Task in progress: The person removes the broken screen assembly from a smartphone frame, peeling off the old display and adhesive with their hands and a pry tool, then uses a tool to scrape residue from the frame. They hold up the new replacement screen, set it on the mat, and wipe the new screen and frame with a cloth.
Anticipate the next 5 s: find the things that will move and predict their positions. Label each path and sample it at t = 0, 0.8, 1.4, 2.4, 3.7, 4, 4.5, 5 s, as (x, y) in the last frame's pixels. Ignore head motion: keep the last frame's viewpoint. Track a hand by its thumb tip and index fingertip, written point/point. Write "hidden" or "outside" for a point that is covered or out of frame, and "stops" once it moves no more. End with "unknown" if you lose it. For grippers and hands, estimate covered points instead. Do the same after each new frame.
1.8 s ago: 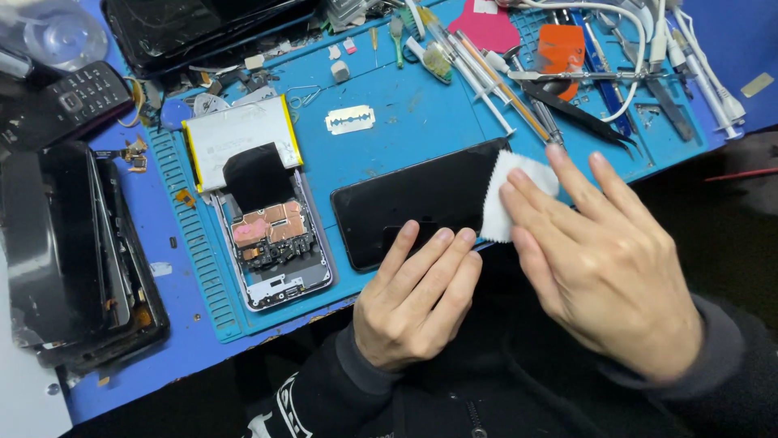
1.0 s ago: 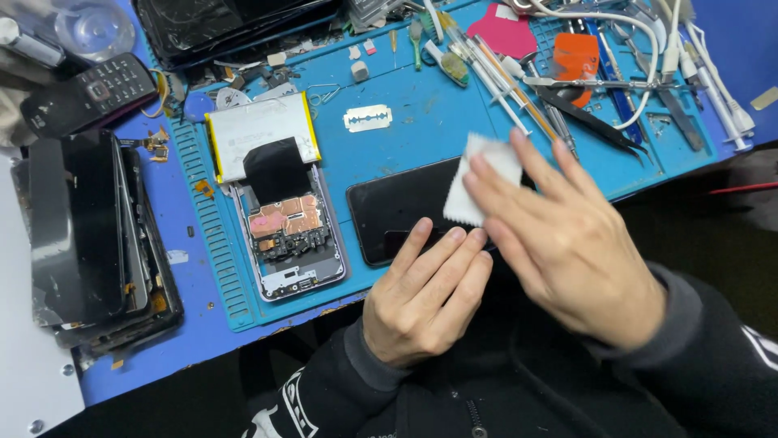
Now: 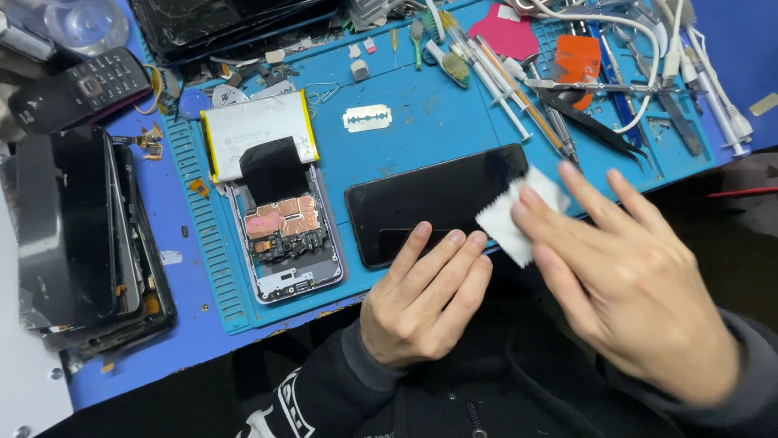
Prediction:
white cloth with zigzag edges: (518, 214) (529, 197) (513, 154) (529, 182) (524, 173) (516, 169) (527, 190) (520, 171)
right hand: (544, 254)/(520, 203) (536, 236)/(534, 200) (526, 165)/(530, 159) (542, 206)/(538, 188) (538, 198)/(533, 182) (527, 183)/(524, 171) (535, 216)/(530, 195) (531, 197)/(524, 179)

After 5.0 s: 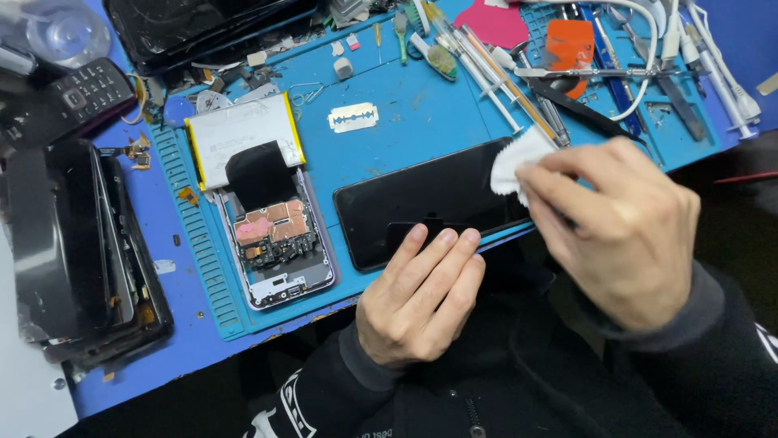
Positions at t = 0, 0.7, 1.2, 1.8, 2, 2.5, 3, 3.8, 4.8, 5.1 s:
white cloth with zigzag edges: (519, 162) (507, 164) (470, 148) (411, 155) (440, 150) (380, 166) (451, 146) (356, 171) (365, 166) (371, 188)
left hand: (475, 268)/(476, 252) (475, 265)/(476, 251) (469, 267)/(470, 256) (462, 273)/(461, 256) (458, 276)/(458, 262) (458, 284)/(458, 264) (460, 278)/(456, 269) (460, 282)/(455, 268) (462, 285)/(454, 272) (461, 291)/(454, 272)
right hand: (530, 189)/(522, 170) (523, 177)/(514, 161) (494, 170)/(462, 151) (441, 184)/(412, 170) (474, 170)/(445, 161) (416, 191)/(385, 178) (482, 171)/(455, 157) (392, 197)/(366, 186) (405, 188)/(376, 177) (407, 214)/(377, 202)

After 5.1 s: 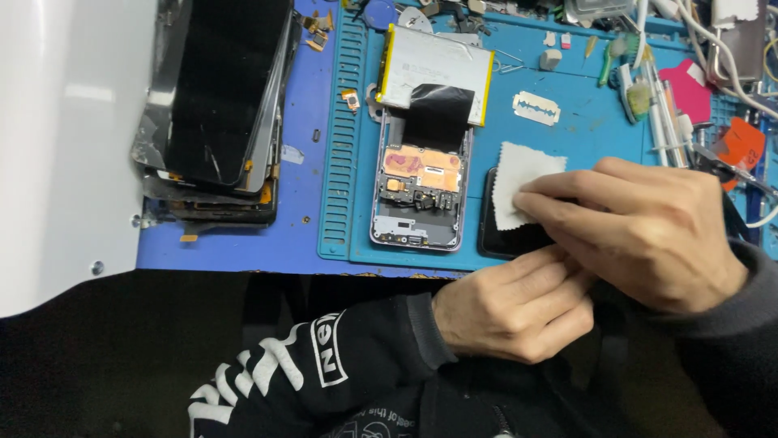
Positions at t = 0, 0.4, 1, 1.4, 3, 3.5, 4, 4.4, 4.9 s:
white cloth with zigzag edges: (524, 180) (510, 161) (615, 174) (650, 213) hidden hidden hidden hidden hidden
left hand: (573, 312)/(576, 292) (576, 316)/(573, 307) (593, 324)/(600, 309) (582, 295)/(582, 222) (359, 321)/(342, 304) (84, 339)/outside outside outside outside
right hand: (550, 220)/(528, 196) (544, 212)/(510, 183) (662, 181)/(634, 163) (717, 214)/(654, 182) outside unknown

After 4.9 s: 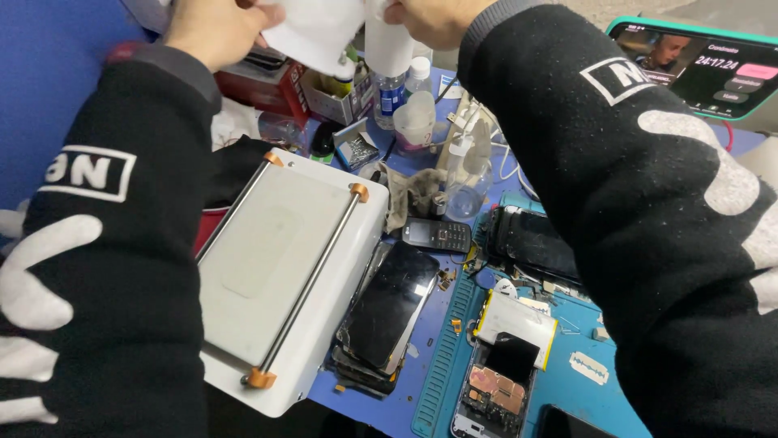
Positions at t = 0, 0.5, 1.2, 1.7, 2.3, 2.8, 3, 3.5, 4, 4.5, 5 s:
white paper tissue: (314, 30) (330, 106) (523, 429) (448, 325) (419, 263) (410, 284) (402, 279) (407, 292) (490, 344) outside outside
clear plastic spray bottle: (468, 179) (468, 179) (468, 179) (468, 179) (539, 235) (489, 408) (578, 234) (489, 116) (494, 151) (494, 151) hidden
left hand: (279, 16)/(264, 24) (289, 87)/(287, 99) (523, 423)/(509, 321) (432, 316)/(447, 284) (398, 281)/(417, 235) (385, 301)/(417, 251) (376, 301)/(407, 251) (377, 307)/(408, 259) (452, 347)/(464, 281) outside/(609, 384) outside
right hand: (395, 16)/(395, 6) (467, 12)/(488, 65) (506, 386)/(502, 361) (464, 85)/(485, 62) (591, 170)/(560, 165) (498, 320)/(484, 333) (637, 152)/(602, 144) (529, 76)/(529, 96) (522, 296)/(527, 218) outside outside

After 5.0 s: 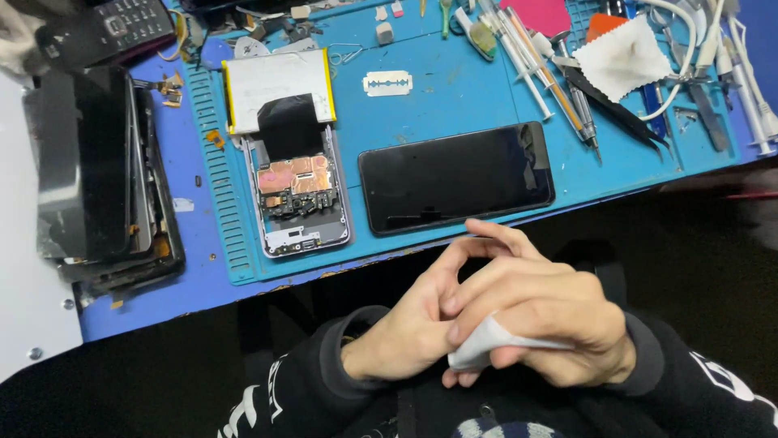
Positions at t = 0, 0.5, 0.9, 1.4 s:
white paper tissue: (492, 341) (551, 191) (526, 155) (530, 145)
left hand: (485, 319)/(497, 246) (487, 260)/(497, 223) (483, 254)/(494, 222) (474, 255)/(487, 223)
right hand: (503, 350)/(494, 331) (570, 234)/(551, 209) (551, 182)/(526, 159) (551, 163)/(533, 144)

